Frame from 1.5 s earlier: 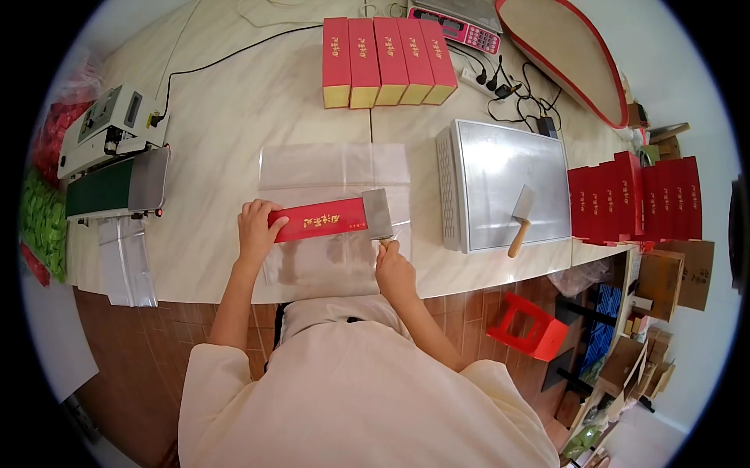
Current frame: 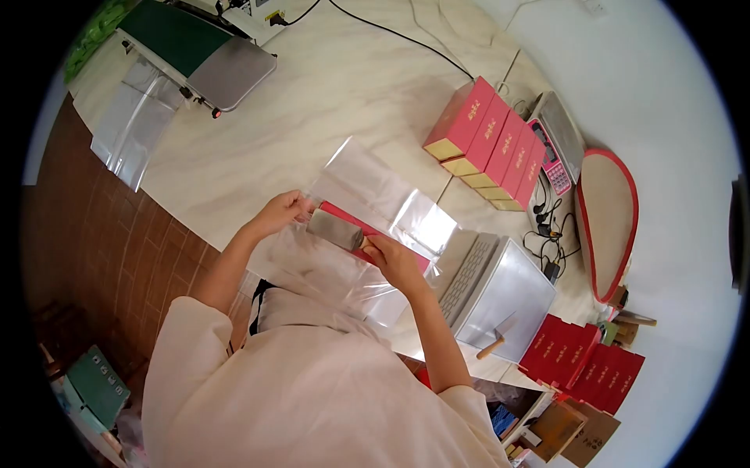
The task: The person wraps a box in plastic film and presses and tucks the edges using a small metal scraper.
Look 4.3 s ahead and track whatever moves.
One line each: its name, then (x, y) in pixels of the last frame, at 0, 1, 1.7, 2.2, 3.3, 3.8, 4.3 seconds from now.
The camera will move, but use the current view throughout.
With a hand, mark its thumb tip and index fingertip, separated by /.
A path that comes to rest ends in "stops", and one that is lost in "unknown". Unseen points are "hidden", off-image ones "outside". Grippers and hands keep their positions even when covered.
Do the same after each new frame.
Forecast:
metal scraper with wooden handle: (349, 238) (386, 228) (348, 260) (356, 272) (325, 242) (335, 254) (442, 300)
right hand: (366, 249)/(367, 243) (395, 249)/(398, 246) (354, 285)/(359, 280) (355, 295)/(359, 292) (316, 268)/(323, 272) (325, 278)/(332, 284) (430, 316)/(426, 317)

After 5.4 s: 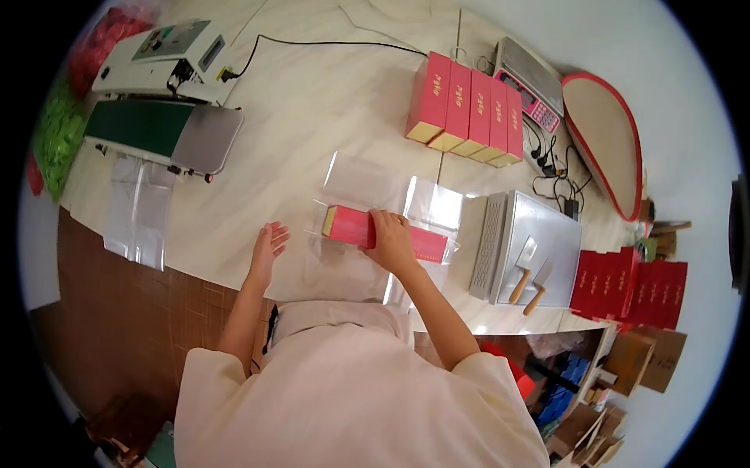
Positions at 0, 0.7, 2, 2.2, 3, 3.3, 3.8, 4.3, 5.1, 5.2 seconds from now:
red and gold box in clear film: (384, 234) (401, 241) (404, 240) (408, 240) (409, 239) (406, 238) stops
metal scraper with wooden handle: (540, 285) (540, 285) (459, 282) (455, 280) (436, 269) (438, 272) (461, 287) (441, 272) (443, 257) (442, 259)
left hand: (265, 223)/(280, 223) (359, 234)/(354, 203) (406, 244)/(399, 240) (407, 244)/(402, 237) (405, 256)/(396, 249) (404, 253)/(393, 245) (405, 243)/(401, 241) (399, 232)/(400, 228) (407, 233)/(409, 230) (398, 239)/(403, 237)
right hand: (362, 249)/(369, 212) (473, 271)/(495, 256) (480, 303)/(487, 297) (477, 303)/(484, 295) (456, 291)/(462, 279) (456, 298)/(460, 281) (480, 310)/(484, 296) (463, 294)/(467, 279) (462, 277)/(466, 269) (462, 279)/(465, 271)

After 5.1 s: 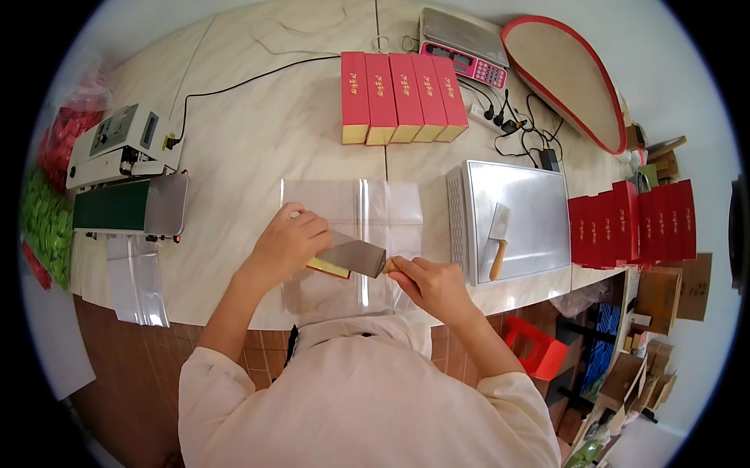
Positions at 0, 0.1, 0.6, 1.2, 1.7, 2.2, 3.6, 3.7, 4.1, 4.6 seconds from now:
red and gold box in clear film: (320, 248) (319, 252) (318, 253) (319, 244) (399, 248) (352, 263) (330, 251) stops
metal scraper with wooden handle: (499, 238) (499, 238) (499, 238) (499, 238) (499, 238) (499, 238) (418, 267) (412, 279) (393, 286) (372, 265)
metal scraper with wooden handle: (363, 259) (362, 262) (389, 280) (523, 253) stops
left hand: (323, 245)/(322, 242) (318, 253)/(320, 250) (280, 240)/(271, 198) (313, 264)/(303, 219) (389, 300)/(371, 255) (307, 263)/(311, 228) (356, 266)/(347, 263) (348, 263)/(341, 262) (327, 255)/(323, 252) (322, 254)/(326, 251)
right hand: (392, 274)/(396, 264) (391, 276)/(395, 267) (421, 292)/(421, 283) (522, 263)/(522, 266) (364, 292)/(411, 253) (350, 297)/(382, 255) (450, 287)/(455, 278) (439, 302)/(445, 291) (421, 305)/(427, 296) (399, 283)/(404, 274)

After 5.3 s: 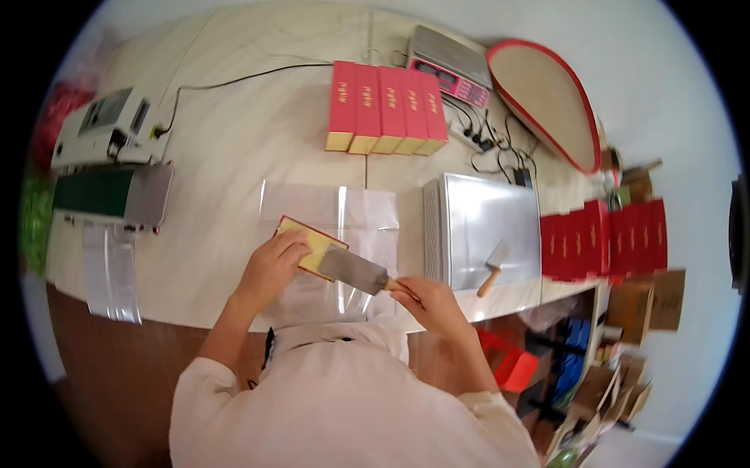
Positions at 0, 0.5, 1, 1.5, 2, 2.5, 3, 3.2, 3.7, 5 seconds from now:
metal scraper with wooden handle: (364, 275) (361, 252) (325, 261) (326, 262) (329, 265) (381, 285) (334, 272) (336, 265) (358, 274) (309, 250)
left hand: (297, 256)/(304, 250) (293, 261)/(298, 254) (277, 265)/(289, 238) (311, 273)/(311, 269) (314, 257)/(311, 253) (315, 253)/(310, 248) (298, 225)/(297, 219) (272, 221)/(287, 211) (254, 223)/(283, 208) (243, 227)/(285, 208)
right hand: (393, 293)/(397, 286) (387, 274)/(391, 266) (355, 283)/(359, 272) (358, 277)/(360, 269) (359, 280)/(359, 271) (413, 298)/(414, 288) (370, 285)/(370, 277) (370, 283)/(372, 274) (389, 291)/(393, 283) (340, 268)/(346, 264)

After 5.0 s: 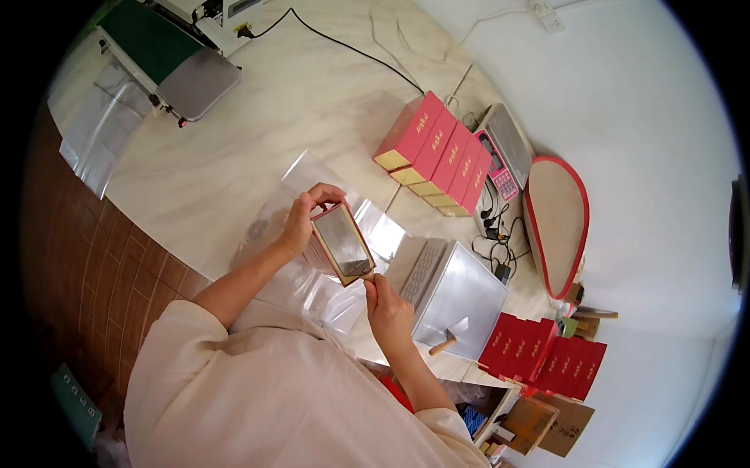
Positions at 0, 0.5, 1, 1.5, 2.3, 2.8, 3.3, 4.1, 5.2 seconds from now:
metal scraper with wooden handle: (350, 253) (350, 255) (352, 256) (353, 255) (454, 304) (447, 308) stops
left hand: (302, 193)/(340, 197) (301, 192)/(334, 192) (301, 192)/(332, 191) (304, 192)/(329, 191) (344, 239)/(344, 196) (294, 279)/(292, 267) (332, 309)/(341, 289) (345, 334)/(344, 330) (308, 213)/(343, 211)
right hand: (367, 282)/(372, 281) (365, 285)/(374, 290) (367, 287)/(376, 290) (369, 284)/(378, 287) (454, 316)/(442, 317) (395, 288)/(408, 282) (358, 282)/(372, 266) (358, 318)/(363, 306) (356, 299)/(389, 276)

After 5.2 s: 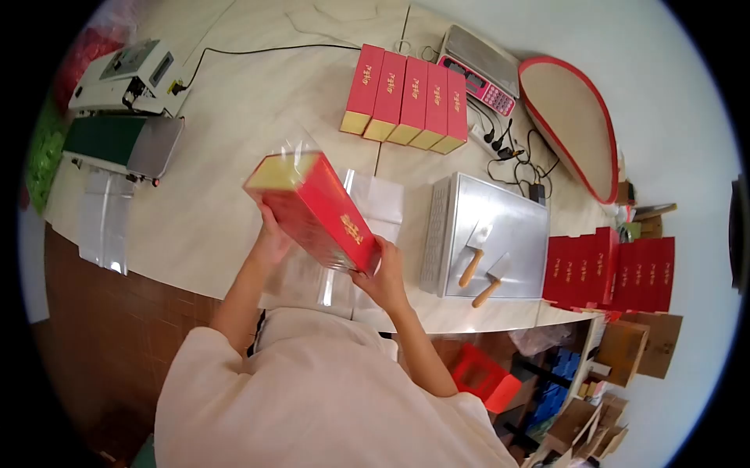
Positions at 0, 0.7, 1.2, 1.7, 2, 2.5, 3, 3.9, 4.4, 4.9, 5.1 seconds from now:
red and gold box in clear film: (314, 213) (341, 240) (339, 243) (332, 238) stops
metal scraper with wooden handle: (495, 278) (495, 278) (496, 276) (445, 267) (407, 274) (400, 270) (396, 269) (379, 267) (369, 265) (400, 277) (389, 281)
left hand: (258, 202)/(303, 188) (308, 213)/(301, 175) (380, 252)/(354, 249) (353, 243)/(345, 242) (352, 239)/(342, 238) (338, 273)/(333, 264) (337, 276)/(333, 267) (325, 270)/(328, 261) (337, 248)/(328, 240) (334, 239)/(326, 234) (333, 235)/(330, 231)
right hand: (354, 270)/(376, 233) (417, 268)/(444, 251) (489, 288)/(492, 295) (461, 293)/(467, 286) (441, 295)/(446, 285) (430, 291)/(436, 279) (428, 291)/(433, 280) unknown

